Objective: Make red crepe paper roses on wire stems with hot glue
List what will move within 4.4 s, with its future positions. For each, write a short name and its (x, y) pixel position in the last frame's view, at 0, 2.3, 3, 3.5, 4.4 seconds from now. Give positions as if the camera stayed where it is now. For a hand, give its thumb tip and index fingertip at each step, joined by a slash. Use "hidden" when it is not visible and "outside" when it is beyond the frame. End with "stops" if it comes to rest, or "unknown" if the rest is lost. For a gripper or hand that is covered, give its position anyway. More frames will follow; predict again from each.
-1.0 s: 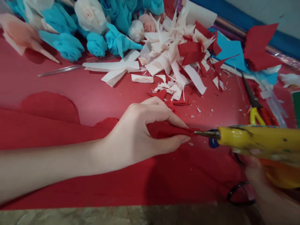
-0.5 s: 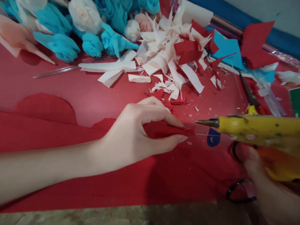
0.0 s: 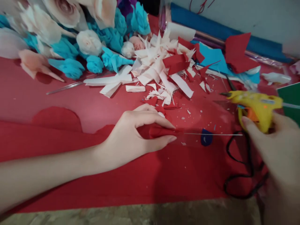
yellow hot glue gun: (257, 105) (246, 112) stops
red crepe paper rose on wire stem: (158, 132) (162, 135) (160, 136) (157, 133) (172, 132)
left hand: (172, 138)/(174, 131) (176, 142)/(177, 136) (173, 145)/(177, 137) (172, 144)/(175, 127) (167, 115)/(178, 125)

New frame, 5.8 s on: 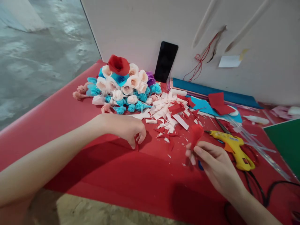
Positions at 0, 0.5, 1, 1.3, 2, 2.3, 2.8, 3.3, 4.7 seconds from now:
red crepe paper rose on wire stem: (195, 134) (191, 136) (190, 137) (190, 137) (191, 137) (191, 137) (191, 137) (190, 138) (193, 153)
red crepe paper petal: (135, 144) (135, 146) (134, 145) (134, 146) (133, 147) (135, 146) (134, 146) (136, 147) (185, 151)
left hand: (135, 147)/(137, 145) (134, 141)/(134, 146) (133, 144)/(131, 145) (133, 143)/(136, 146) (130, 143)/(131, 148) (135, 146)/(136, 149) (134, 143)/(133, 148) (135, 141)/(133, 145) (184, 157)/(199, 148)
right hand: (193, 148)/(191, 156) (189, 152)/(189, 159) (189, 152)/(189, 159) (188, 152)/(188, 158) (189, 151)/(189, 159) (189, 151)/(189, 158) (190, 152)/(190, 160) (188, 152)/(188, 159) (187, 166)/(187, 171)

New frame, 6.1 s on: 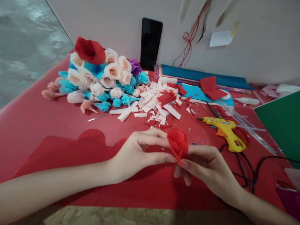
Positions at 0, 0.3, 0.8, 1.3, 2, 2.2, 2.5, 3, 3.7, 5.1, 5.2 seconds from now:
red crepe paper rose on wire stem: (178, 142) (177, 143) (181, 150) (176, 151) (166, 160) (166, 159) (168, 159) (168, 158) (168, 154) stops
red crepe paper petal: (177, 153) (177, 154) (178, 160) (176, 158) (170, 162) (170, 162) (171, 162) (170, 160) (170, 157) (170, 153) (170, 153)
left hand: (175, 159)/(179, 157) (175, 160)/(180, 158) (174, 164)/(182, 163) (173, 167)/(174, 163) (166, 173)/(171, 168) (165, 171)/(169, 166) (164, 168)/(168, 162) (163, 165)/(167, 161) (163, 161)/(167, 158) stops
right hand: (178, 163)/(171, 163) (177, 164)/(169, 163) (177, 169)/(171, 167) (177, 168)/(173, 171) (177, 171)/(174, 172) (178, 168)/(179, 174) (177, 166)/(179, 171) (176, 163)/(174, 163) (184, 154)/(176, 152) (174, 158)/(174, 160) (175, 159)/(176, 161)

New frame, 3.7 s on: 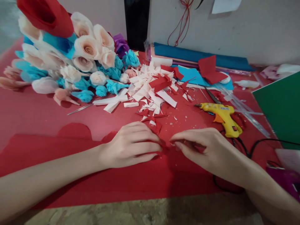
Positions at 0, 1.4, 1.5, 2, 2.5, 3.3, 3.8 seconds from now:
right hand: (180, 145)/(172, 144) (170, 150)/(169, 151) (170, 150)/(171, 153) (170, 148)/(174, 153) (171, 150)/(176, 155) (170, 150)/(172, 153) (227, 116)/(230, 119)

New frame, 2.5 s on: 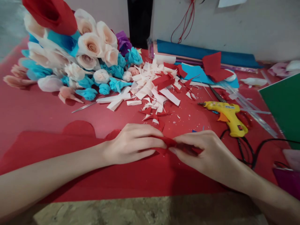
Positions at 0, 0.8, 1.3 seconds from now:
right hand: (174, 148)/(180, 154) (174, 149)/(175, 152) (233, 114)/(236, 118)

